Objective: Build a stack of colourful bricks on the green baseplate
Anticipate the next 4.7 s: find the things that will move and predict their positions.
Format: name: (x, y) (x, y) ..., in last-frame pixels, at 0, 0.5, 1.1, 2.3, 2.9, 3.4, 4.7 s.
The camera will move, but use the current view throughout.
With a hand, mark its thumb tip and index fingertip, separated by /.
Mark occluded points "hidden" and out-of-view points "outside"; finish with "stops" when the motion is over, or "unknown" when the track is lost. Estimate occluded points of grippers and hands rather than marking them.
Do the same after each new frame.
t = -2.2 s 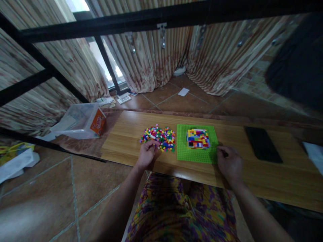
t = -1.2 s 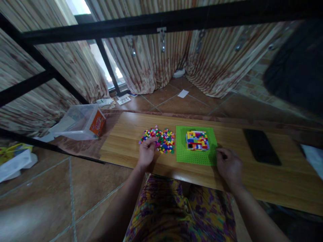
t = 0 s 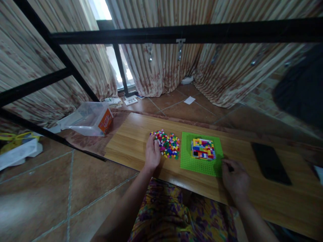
small yellow brick: hidden hidden hidden (165, 139) (192, 139) (199, 139) hidden
left hand: (157, 142)/(156, 136) (160, 138)/(161, 136) (160, 139)/(162, 139) (164, 141)/(165, 141) (191, 140)/(193, 139) (197, 140)/(198, 140) unknown

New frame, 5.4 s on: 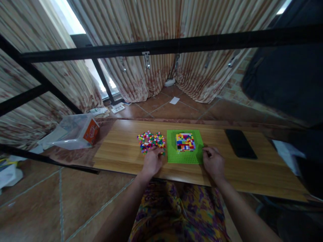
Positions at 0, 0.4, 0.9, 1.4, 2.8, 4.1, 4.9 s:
small green brick: hidden (163, 154) (174, 134) (178, 133) (178, 135) hidden hidden
left hand: (161, 156)/(165, 154) (161, 155)/(165, 153) (172, 136)/(177, 133) (175, 134)/(180, 133) (176, 135)/(181, 134) (148, 142)/(155, 137) (145, 141)/(149, 138)

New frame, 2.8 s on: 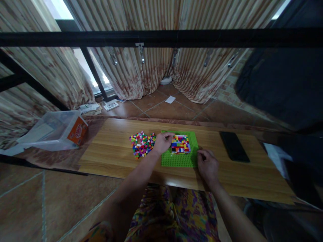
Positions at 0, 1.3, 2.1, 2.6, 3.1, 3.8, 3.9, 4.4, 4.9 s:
small pink brick: hidden hidden hidden (138, 138) (156, 137) (171, 138) (173, 138) stops
left hand: (171, 137)/(176, 135) (141, 143)/(148, 138) (138, 142)/(143, 139) (139, 141)/(141, 139) (156, 139)/(156, 137) (170, 140)/(172, 137) (172, 140)/(173, 138) (173, 138)/(175, 139) (172, 138)/(175, 140)

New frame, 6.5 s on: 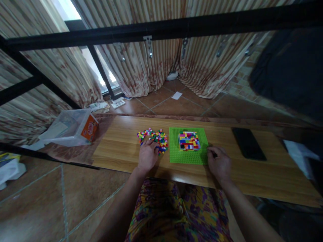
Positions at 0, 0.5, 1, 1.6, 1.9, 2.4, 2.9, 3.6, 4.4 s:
small purple brick: hidden (167, 136) (177, 132) (180, 133) stops
left hand: (157, 148)/(160, 148) (166, 138)/(167, 138) (175, 133)/(179, 133) (177, 134)/(181, 133) (177, 134)/(181, 130) (180, 131)/(182, 133) (180, 131)/(182, 133) (148, 149)/(140, 139) (151, 146)/(153, 144)

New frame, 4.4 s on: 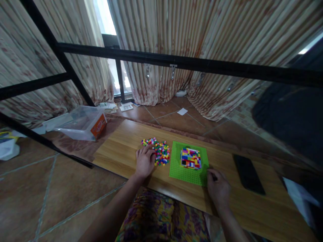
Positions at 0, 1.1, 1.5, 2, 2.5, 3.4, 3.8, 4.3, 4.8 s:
small toy brick: hidden hidden hidden hidden hidden hidden hidden (163, 161) (186, 157)
left hand: (154, 155)/(156, 153) (189, 160)/(194, 160) (192, 158)/(192, 160) (192, 159)/(196, 160) (192, 159)/(195, 160) (186, 159)/(190, 160) (158, 164)/(162, 165) (163, 164)/(163, 166) (184, 159)/(186, 160)

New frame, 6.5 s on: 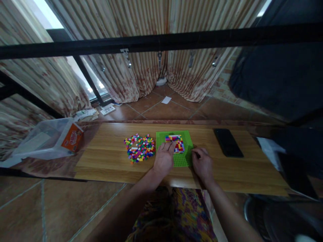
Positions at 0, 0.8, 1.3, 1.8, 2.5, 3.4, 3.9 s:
small blue brick: hidden hidden hidden (151, 154) (156, 152) (172, 141) (172, 142)
left hand: (171, 153)/(177, 143) (149, 164)/(152, 164) (151, 157)/(153, 154) (152, 157)/(153, 156) (155, 154)/(158, 151) (172, 141)/(173, 141) (171, 146)/(174, 142)

